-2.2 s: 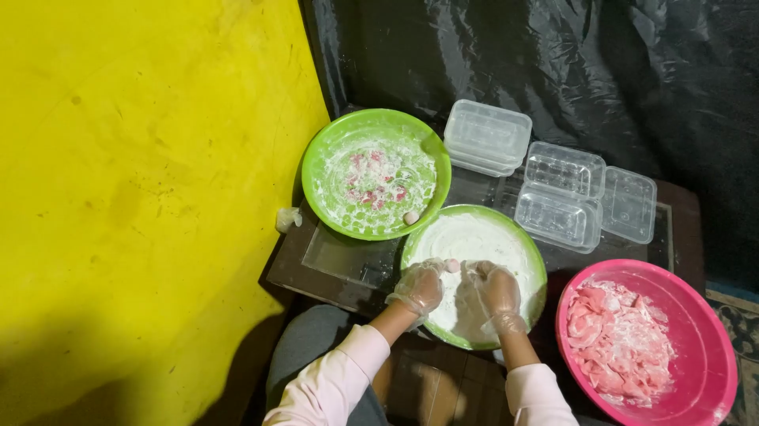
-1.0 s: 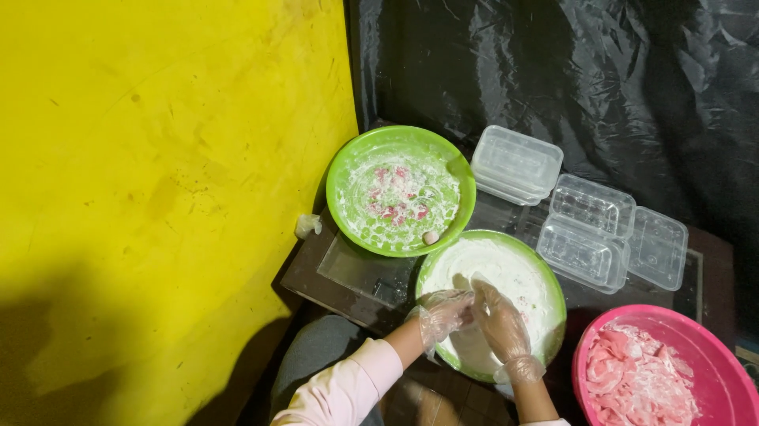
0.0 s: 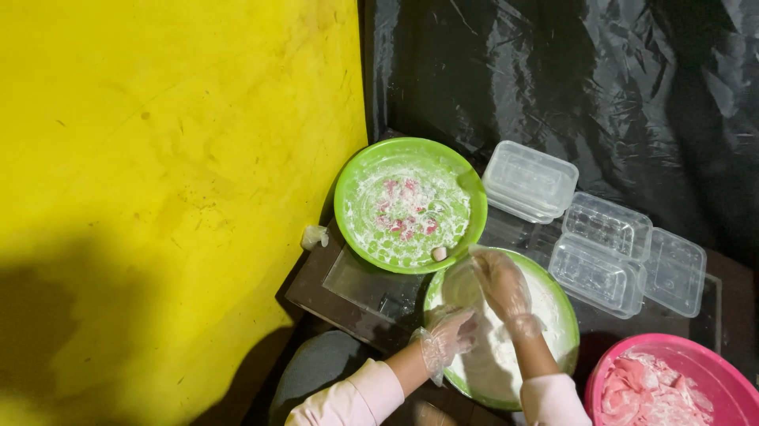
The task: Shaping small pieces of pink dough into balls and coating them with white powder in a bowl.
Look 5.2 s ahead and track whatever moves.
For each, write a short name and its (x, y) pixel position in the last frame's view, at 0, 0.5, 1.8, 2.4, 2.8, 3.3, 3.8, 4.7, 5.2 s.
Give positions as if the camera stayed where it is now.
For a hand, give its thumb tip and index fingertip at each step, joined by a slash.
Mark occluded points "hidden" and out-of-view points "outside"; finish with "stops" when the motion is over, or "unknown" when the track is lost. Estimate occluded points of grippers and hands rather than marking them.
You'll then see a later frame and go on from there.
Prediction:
powder-coated pale pink dough ball: (484, 263) (448, 238) (456, 245) stops
small piece of pink dough: hidden hidden hidden (664, 412) (628, 403) (650, 411) (657, 412) outside (605, 369)
left hand: (477, 310)/(472, 309) (477, 314)/(473, 311) (635, 411)/(618, 389) (656, 390)/outside (609, 362)/(656, 403) (629, 379)/(657, 406) (663, 404)/(670, 425) (698, 393)/outside (617, 387)/(618, 371)
right hand: (472, 265)/(468, 261) (449, 243)/(445, 244) (613, 400)/(620, 377) (679, 409)/(658, 398) (627, 392)/(635, 387) (657, 422)/(653, 408) (637, 411)/(638, 402) outside/(735, 421) (627, 415)/(628, 367)

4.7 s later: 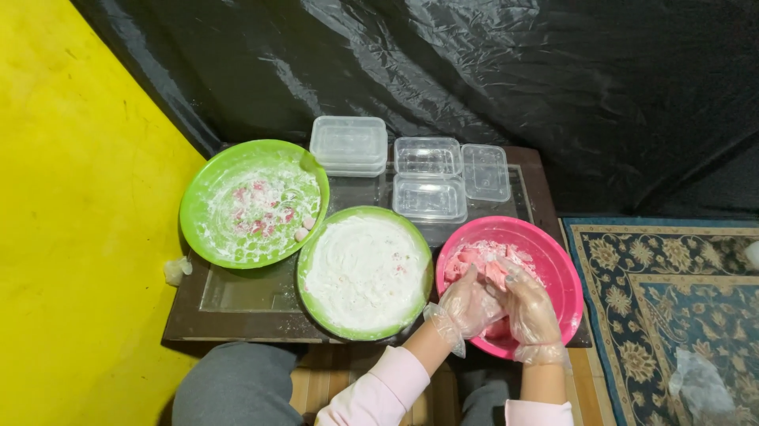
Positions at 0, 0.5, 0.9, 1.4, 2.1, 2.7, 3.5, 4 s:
small piece of pink dough: (495, 275) (418, 267) (393, 275) (383, 282) (366, 282) (380, 279) (366, 281) (357, 270)
left hand: (481, 253)/(493, 275) (431, 275)/(432, 264) (386, 271)/(390, 275) (382, 291)/(389, 284) (367, 273)/(376, 265) (378, 287)/(378, 288) (361, 294)/(366, 279) (362, 277)/(363, 273)
right hand: (505, 280)/(499, 260) (439, 292)/(429, 256) (389, 290)/(392, 252) (383, 266)/(380, 261) (373, 293)/(358, 262) (365, 294)/(366, 262) (377, 262)/(371, 260) (375, 292)/(367, 244)

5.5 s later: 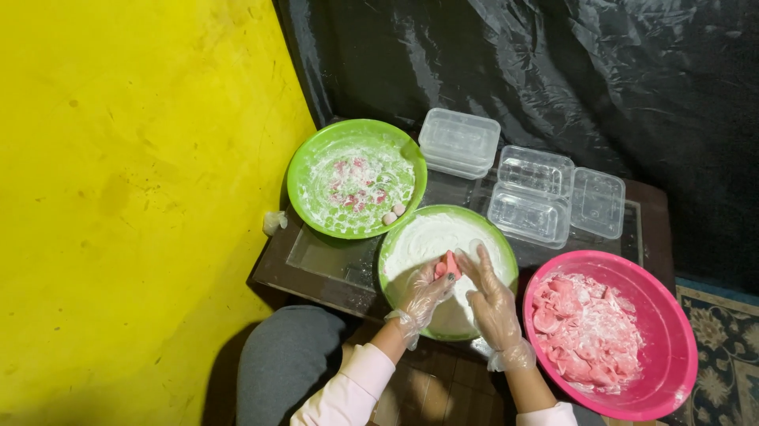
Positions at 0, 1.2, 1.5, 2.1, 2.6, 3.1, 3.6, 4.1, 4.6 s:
small piece of pink dough: (447, 266) (455, 281) (450, 274) (452, 285) (459, 288) (450, 275) (451, 283) (458, 291) (455, 269)
left hand: (455, 274)/(452, 260) (449, 269)/(461, 273) (454, 279)/(449, 281) (465, 286)/(451, 291) (456, 296)/(458, 293) (447, 264)/(462, 273) (454, 275)/(448, 277) (459, 286)/(462, 287) (452, 275)/(458, 263)
right hand: (472, 293)/(480, 243) (473, 269)/(457, 255) (461, 280)/(459, 250) (445, 291)/(449, 271) (470, 273)/(460, 279) (459, 283)/(453, 265) (448, 301)/(450, 264) (472, 269)/(463, 266) (474, 287)/(464, 259)

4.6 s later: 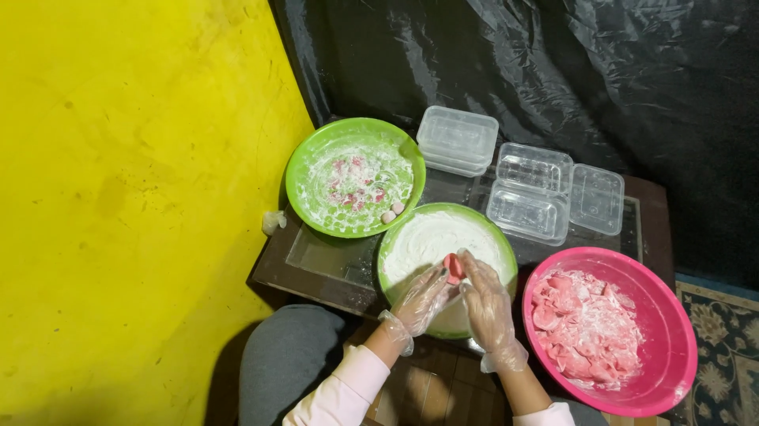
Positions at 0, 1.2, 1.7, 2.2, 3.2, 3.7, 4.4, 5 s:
small piece of pink dough: (453, 267) (441, 276) (425, 288) (423, 283) (422, 285) (430, 279) (423, 282) (418, 288)
left hand: (450, 273)/(456, 261) (430, 264)/(447, 260) (422, 260)/(447, 263) (415, 257)/(434, 254) (414, 256)/(446, 258) (393, 246)/(433, 248) (426, 254)/(436, 243) (408, 276)/(431, 248)
right hand: (471, 285)/(461, 257) (441, 288)/(448, 263) (426, 283)/(430, 272) (422, 292)/(428, 276) (418, 271)/(413, 266) (436, 276)/(430, 270) (459, 273)/(449, 265) (409, 277)/(416, 248)

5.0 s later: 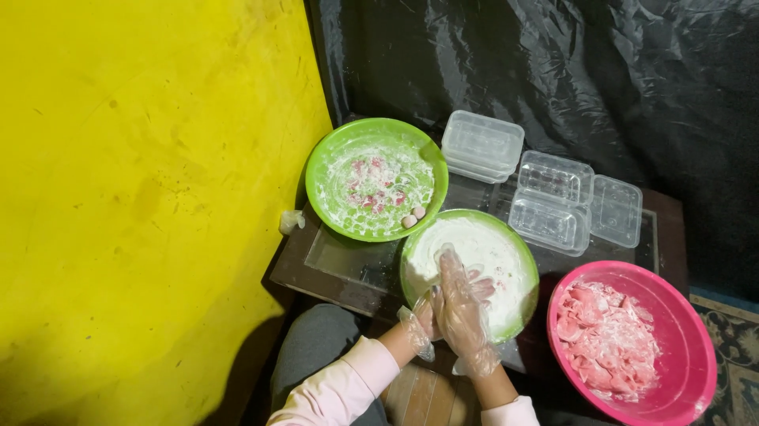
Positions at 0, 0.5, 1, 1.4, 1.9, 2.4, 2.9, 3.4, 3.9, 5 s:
small piece of pink dough: (451, 301) (450, 314) (469, 316) (462, 321) (479, 315) (458, 314) (473, 308) (458, 298) (455, 312) (464, 309)
left hand: (440, 288)/(462, 259) (440, 269)/(474, 273) (442, 271)/(474, 275) (430, 298)/(460, 266) (411, 264)/(503, 265) (424, 295)/(455, 254) (415, 271)/(494, 262) (406, 247)/(472, 239) (426, 291)/(444, 250) (427, 267)/(463, 238)
right hand: (442, 289)/(450, 260) (482, 316)/(483, 282) (461, 288)/(476, 261) (447, 311)/(462, 274) (470, 282)/(487, 251) (433, 305)/(455, 267) (463, 269)/(480, 239) (452, 307)/(473, 270) (431, 289)/(454, 250) (441, 274)/(468, 240)

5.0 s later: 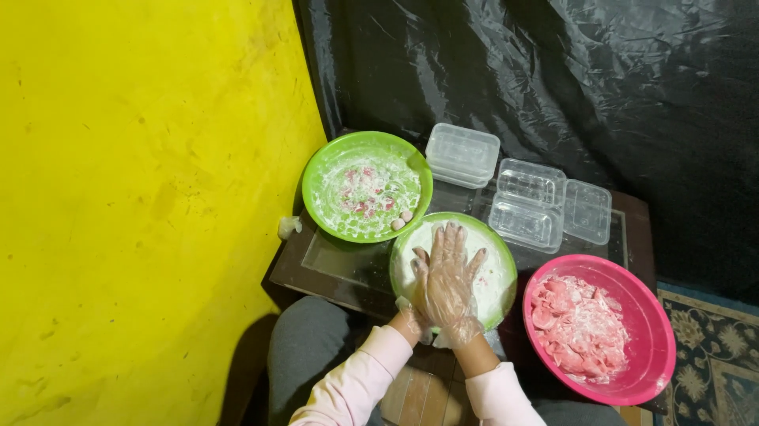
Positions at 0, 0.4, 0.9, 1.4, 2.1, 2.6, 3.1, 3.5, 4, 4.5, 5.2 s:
small piece of pink dough: (444, 291) (444, 280) (434, 293) (444, 280) (445, 289) (432, 287) (441, 291) (433, 286) (434, 292) (449, 294) (432, 270)
left hand: (410, 254)/(442, 227) (385, 243)/(446, 234) (404, 270)/(424, 236) (387, 241)/(439, 234) (403, 246)/(460, 232) (394, 244)/(442, 236) (402, 257)/(438, 230) (386, 244)/(423, 235) (404, 260)/(430, 232) (438, 250)/(469, 255) (443, 275)/(442, 266)
right hand: (423, 259)/(447, 230) (443, 268)/(461, 242) (417, 270)/(436, 236) (445, 267)/(461, 241) (434, 255)/(453, 228) (423, 279)/(441, 250) (423, 254)/(445, 226) (432, 280)/(451, 253) (419, 269)/(438, 241) (453, 255)/(471, 233) (466, 292)/(473, 280)

